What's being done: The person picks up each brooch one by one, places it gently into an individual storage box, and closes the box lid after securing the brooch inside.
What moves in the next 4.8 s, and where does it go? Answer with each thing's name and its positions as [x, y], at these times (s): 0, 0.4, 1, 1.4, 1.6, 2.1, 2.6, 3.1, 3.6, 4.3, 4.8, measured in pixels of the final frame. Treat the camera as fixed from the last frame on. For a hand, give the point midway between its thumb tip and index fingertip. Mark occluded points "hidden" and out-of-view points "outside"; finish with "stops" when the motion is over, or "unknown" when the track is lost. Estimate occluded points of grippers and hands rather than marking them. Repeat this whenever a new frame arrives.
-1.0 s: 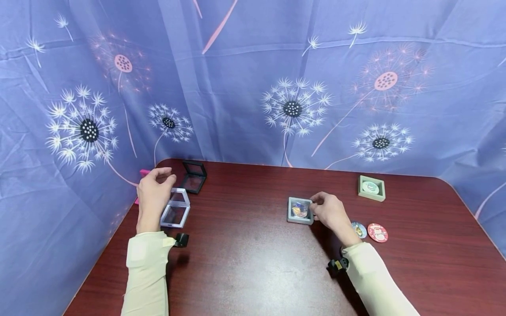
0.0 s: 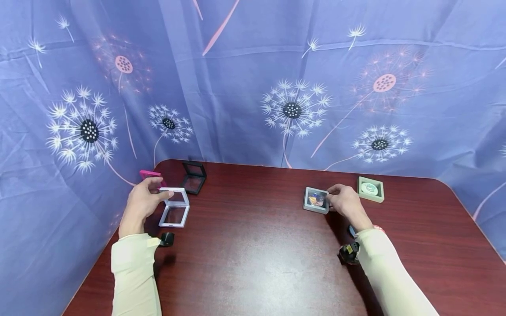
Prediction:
gray storage box with brooch inside: [316, 200] [321, 197] [326, 194] [326, 194] [326, 194] [327, 191] stops
white hinged storage box: [175, 208] [175, 208] [180, 207] [183, 207] [187, 206] [203, 205] [218, 205] [226, 205] [232, 206] [240, 207] [242, 208]
left hand: [169, 186] [169, 189] [171, 190] [174, 190] [179, 190] [196, 189] [211, 189] [218, 189] [227, 190] [236, 191] [239, 192]
right hand: [330, 196] [335, 193] [340, 190] [339, 190] [340, 190] [341, 187] stops

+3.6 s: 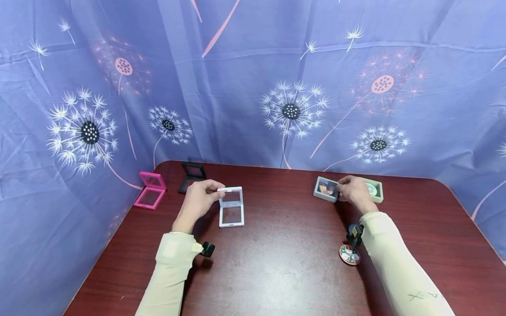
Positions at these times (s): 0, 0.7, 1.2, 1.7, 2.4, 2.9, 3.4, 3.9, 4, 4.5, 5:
white hinged storage box: [232, 206] [240, 208] [242, 209] [245, 210] [255, 214] [263, 218] [270, 223] [274, 225] stops
left hand: [226, 191] [235, 192] [238, 193] [241, 194] [253, 198] [260, 201] [267, 205] [272, 207] stops

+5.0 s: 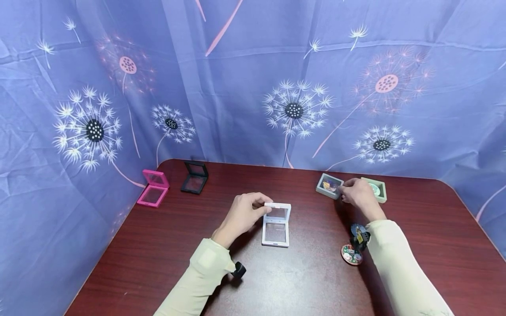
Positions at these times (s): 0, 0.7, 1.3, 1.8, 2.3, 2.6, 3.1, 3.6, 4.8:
right hand: [344, 188] [340, 192] [340, 203] [340, 218] [343, 234] [345, 242] [348, 247] [349, 249] [351, 242]

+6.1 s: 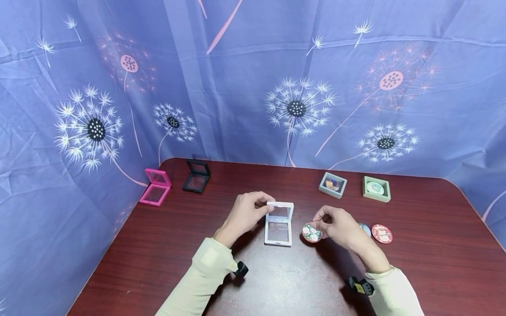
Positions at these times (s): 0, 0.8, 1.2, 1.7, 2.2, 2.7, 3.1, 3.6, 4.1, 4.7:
round green, white and red patterned brooch: [312, 233] [295, 232] [293, 233] [292, 232] [291, 230] [288, 229] stops
left hand: [277, 205] [277, 205] [278, 209] [275, 226] [275, 229] stops
right hand: [317, 224] [300, 224] [298, 225] [297, 224] [296, 223] stops

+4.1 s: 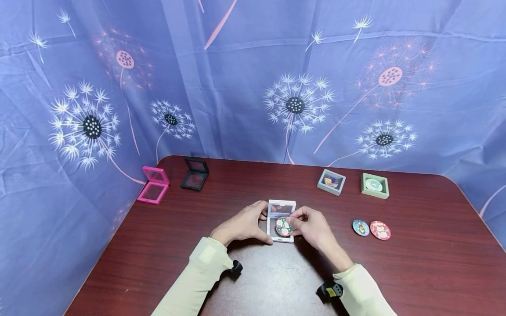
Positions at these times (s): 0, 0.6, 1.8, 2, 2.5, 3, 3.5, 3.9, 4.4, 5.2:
left hand: [277, 227] [277, 227] [277, 227] [276, 227] [276, 229] [276, 228] [276, 228] [277, 228] [277, 211] [280, 222]

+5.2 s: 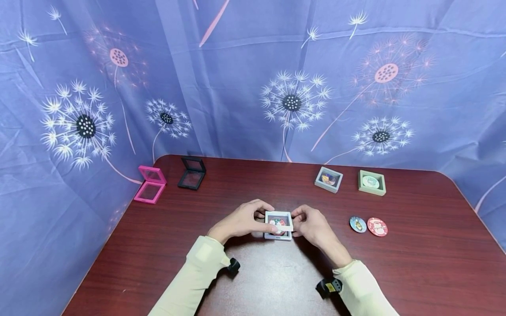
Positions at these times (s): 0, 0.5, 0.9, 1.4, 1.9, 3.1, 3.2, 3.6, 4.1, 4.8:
left hand: [278, 220] [277, 221] [278, 220] [267, 213] stops

